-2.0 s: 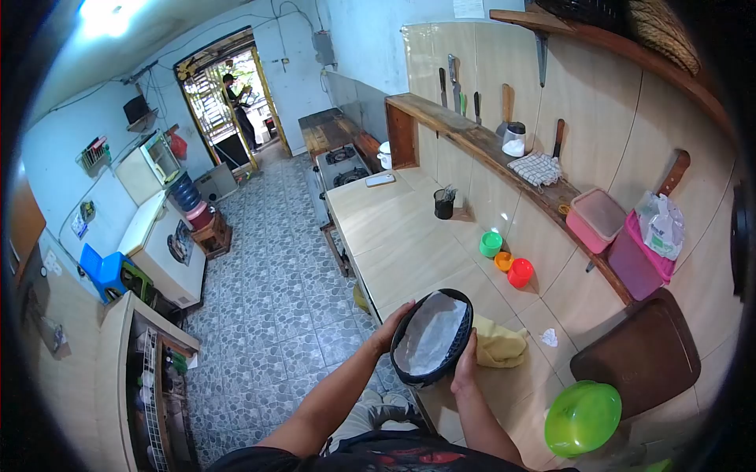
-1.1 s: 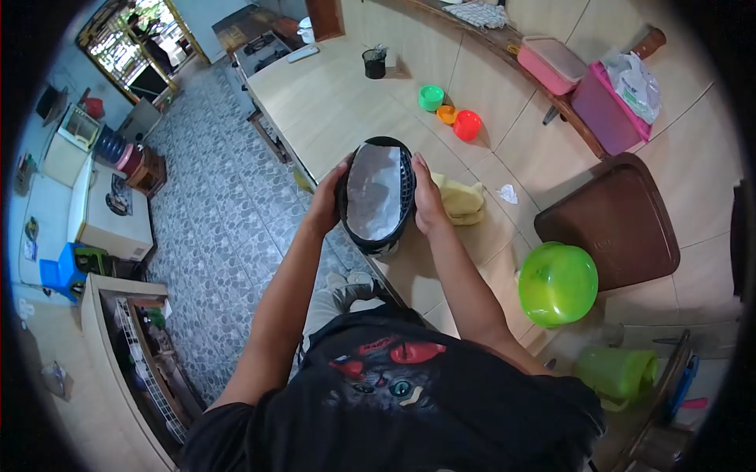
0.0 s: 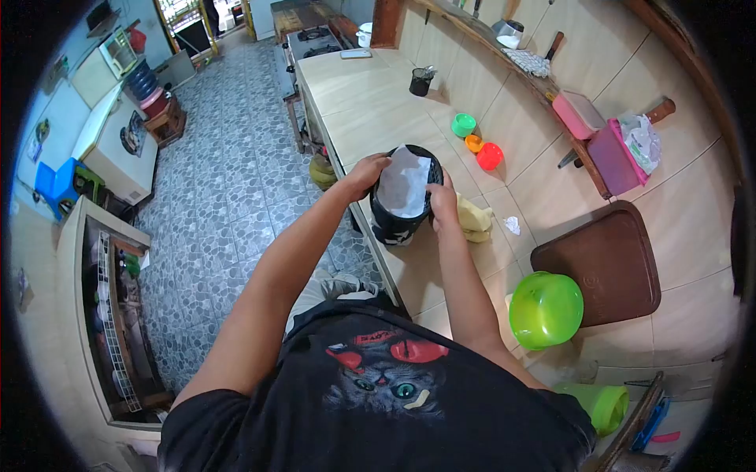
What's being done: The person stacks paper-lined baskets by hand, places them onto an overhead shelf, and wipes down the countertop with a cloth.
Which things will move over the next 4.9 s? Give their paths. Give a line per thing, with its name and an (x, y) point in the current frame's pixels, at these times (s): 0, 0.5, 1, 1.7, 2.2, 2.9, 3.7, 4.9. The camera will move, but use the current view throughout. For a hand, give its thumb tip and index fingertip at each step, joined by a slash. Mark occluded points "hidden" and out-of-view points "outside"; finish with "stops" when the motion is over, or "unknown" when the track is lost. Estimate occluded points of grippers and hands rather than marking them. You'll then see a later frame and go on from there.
paper-lined black oval basket: (406, 184) (427, 168) (425, 188) (458, 168) (461, 166) (461, 166) (461, 166) (468, 160)
stack of paper-lined black baskets: (393, 231) (393, 231) (393, 231) (393, 231) (412, 189) (400, 202) stops
left hand: (390, 160)/(397, 162) (406, 145)/(414, 142) (367, 171)/(370, 160) (347, 219)/(355, 215) (396, 243)/(393, 210) (329, 267)/(340, 257) (325, 267)/(335, 256) (129, 375)/(100, 334)
right hand: (428, 183)/(433, 165) (460, 157)/(447, 152) (446, 203)/(443, 185) (471, 164)/(477, 160) (418, 219)/(432, 201) (432, 214)/(434, 192) (430, 198)/(436, 187) (484, 171)/(485, 167)

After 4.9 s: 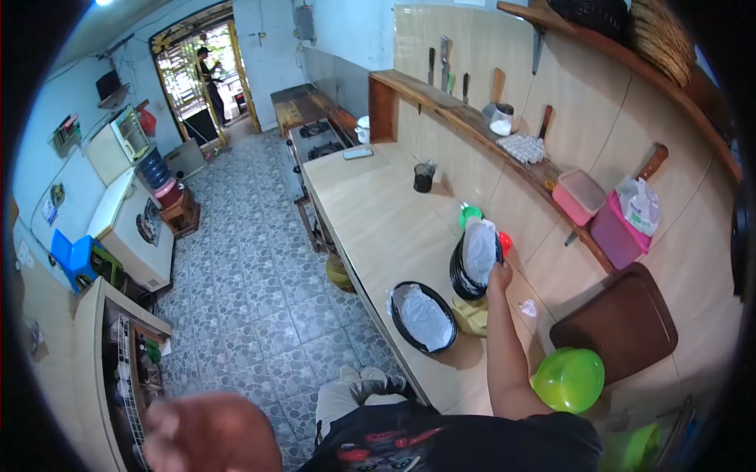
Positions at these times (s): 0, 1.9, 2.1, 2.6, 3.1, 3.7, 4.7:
paper-lined black oval basket: (478, 254) hidden (466, 249) (398, 268) (388, 241) (354, 243) (378, 224)
stack of paper-lined black baskets: (423, 316) (423, 316) (423, 316) (423, 316) (421, 317) (420, 314) (407, 248)

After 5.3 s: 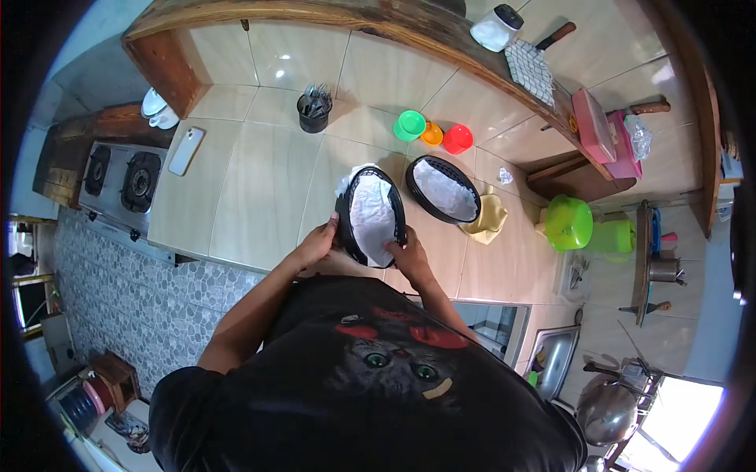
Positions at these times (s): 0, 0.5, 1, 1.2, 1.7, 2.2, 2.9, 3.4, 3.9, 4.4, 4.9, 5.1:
stack of paper-lined black baskets: (371, 216) (374, 216) (370, 216) (370, 216) (370, 216) (365, 212) (431, 187) (427, 186) (428, 188) (482, 154) hidden hidden
short stack of paper-lined black baskets: (443, 189) (440, 188) (415, 194) (420, 193) (424, 197) (419, 204) (419, 204) (375, 187) (373, 177) hidden (705, 271) hidden
left hand: (336, 215)/(342, 231) (353, 208)/(339, 169) (351, 209)/(338, 176) (358, 212)/(332, 192) (358, 218)/(333, 199) (350, 216)/(331, 192) (412, 186)/(386, 172) (390, 170)/(396, 173) (402, 198)/(390, 176) (439, 258)/(379, 99) unknown
right hand: (387, 242)/(398, 230) (457, 189)/(478, 170) (420, 207)/(443, 201) (425, 212)/(445, 207) (422, 225)/(442, 215) (381, 242)/(399, 220) (453, 201)/(449, 200) (455, 193)/(442, 195) (470, 188)/(443, 180) (588, 223)/(516, 180) unknown

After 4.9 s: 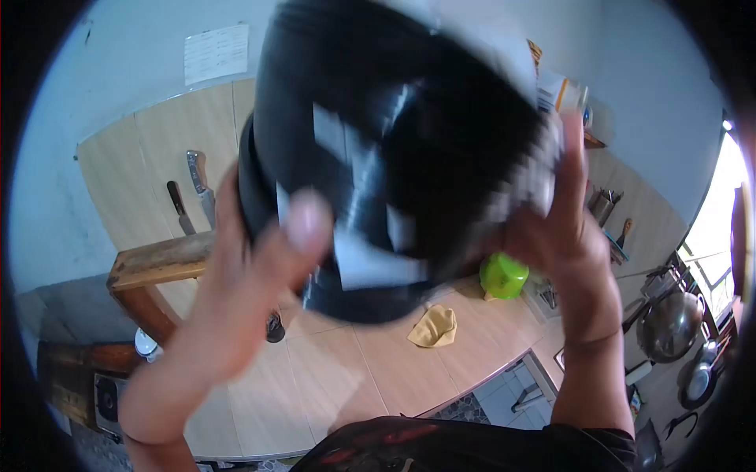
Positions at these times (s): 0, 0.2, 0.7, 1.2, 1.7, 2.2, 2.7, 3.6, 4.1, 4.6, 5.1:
stack of paper-lined black baskets: (396, 153) (412, 48) (402, 13) hidden hidden hidden hidden (397, 34) stops
short stack of paper-lined black baskets: (348, 295) (390, 97) (403, 57) hidden hidden hidden hidden hidden hidden hidden hidden
yellow cloth: (433, 327) (433, 327) (433, 327) (433, 327) (428, 327) (398, 339) (393, 385) (416, 378) (407, 371) (408, 370) (400, 380)
left hand: (310, 219)/(271, 163) outside/(379, 16) outside/(385, 21) (299, 173)/(305, 148) (322, 422)/(298, 397) (323, 403)/(297, 380) (406, 392)/(395, 379) (413, 391)/(399, 389) (430, 391)/(410, 374) (424, 394)/(411, 377) (403, 407)/(392, 392)
right hand: (569, 144)/(460, 124) outside outside/(429, 7) (521, 169)/(508, 144) (427, 332)/(438, 312) (394, 365)/(391, 359) (416, 385)/(410, 383) (417, 371)/(407, 373) (429, 300)/(424, 291) (441, 312)/(436, 304) (447, 323)/(440, 313)

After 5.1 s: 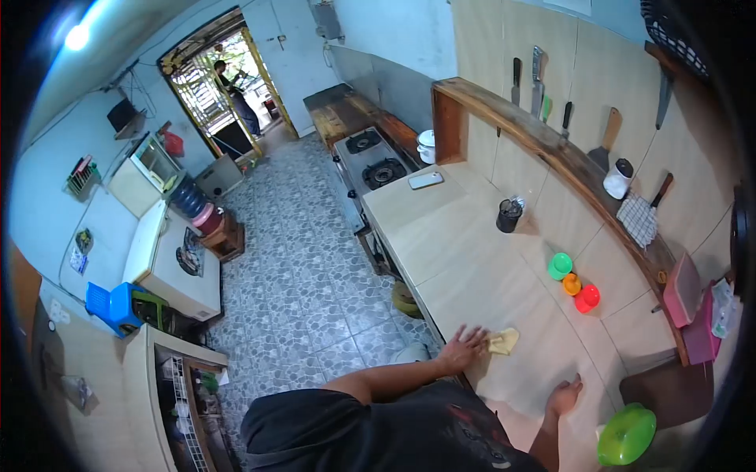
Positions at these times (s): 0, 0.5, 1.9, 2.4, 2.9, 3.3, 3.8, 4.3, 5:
yellow cloth: (501, 342) (396, 235) (443, 283) (407, 205) (454, 303) (448, 352) (396, 343) (358, 283) (403, 212)
crumpled white paper scrap: hidden hidden hidden hidden hidden (488, 388) (430, 320) (362, 262) (336, 240)
left hand: (471, 355)/(486, 341) (388, 233)/(387, 232) (450, 268)/(456, 270) (409, 218)/(414, 212) (435, 322)/(443, 323) (452, 326)/(460, 325) (404, 321)/(413, 331) (359, 268)/(366, 270) (335, 240)/(342, 247)
right hand: (569, 385)/(579, 374) (575, 373)/(581, 376) (533, 344)/(543, 342) (533, 345)/(543, 344) (533, 350)/(544, 349) (503, 375)/(504, 368) (434, 323)/(439, 311) (369, 268)/(375, 255) (405, 212)/(415, 202)

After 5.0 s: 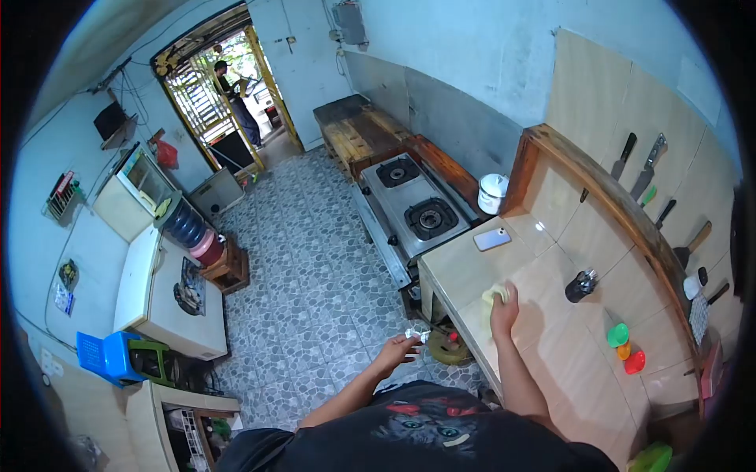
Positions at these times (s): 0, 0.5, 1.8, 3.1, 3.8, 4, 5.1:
yellow cloth: (494, 299) (484, 301) (558, 345) (553, 342) (553, 342) (553, 342) (563, 327)
crumpled white paper scrap: (417, 335) (430, 347) (482, 298) (486, 297) (485, 298) (484, 299) (481, 258)
black cutlery holder: (581, 286) (581, 286) (581, 286) (709, 353) (720, 338) (718, 339) (714, 315)
left hand: (416, 336)/(421, 342) (428, 348)/(431, 353) (482, 302)/(475, 303) (485, 302)/(479, 301) (485, 302)/(478, 304) (483, 305)/(476, 304) (481, 262)/(474, 263)
right hand: (494, 297)/(504, 284) (471, 321)/(476, 302) (532, 335)/(555, 329) (681, 358)/(695, 349) unknown

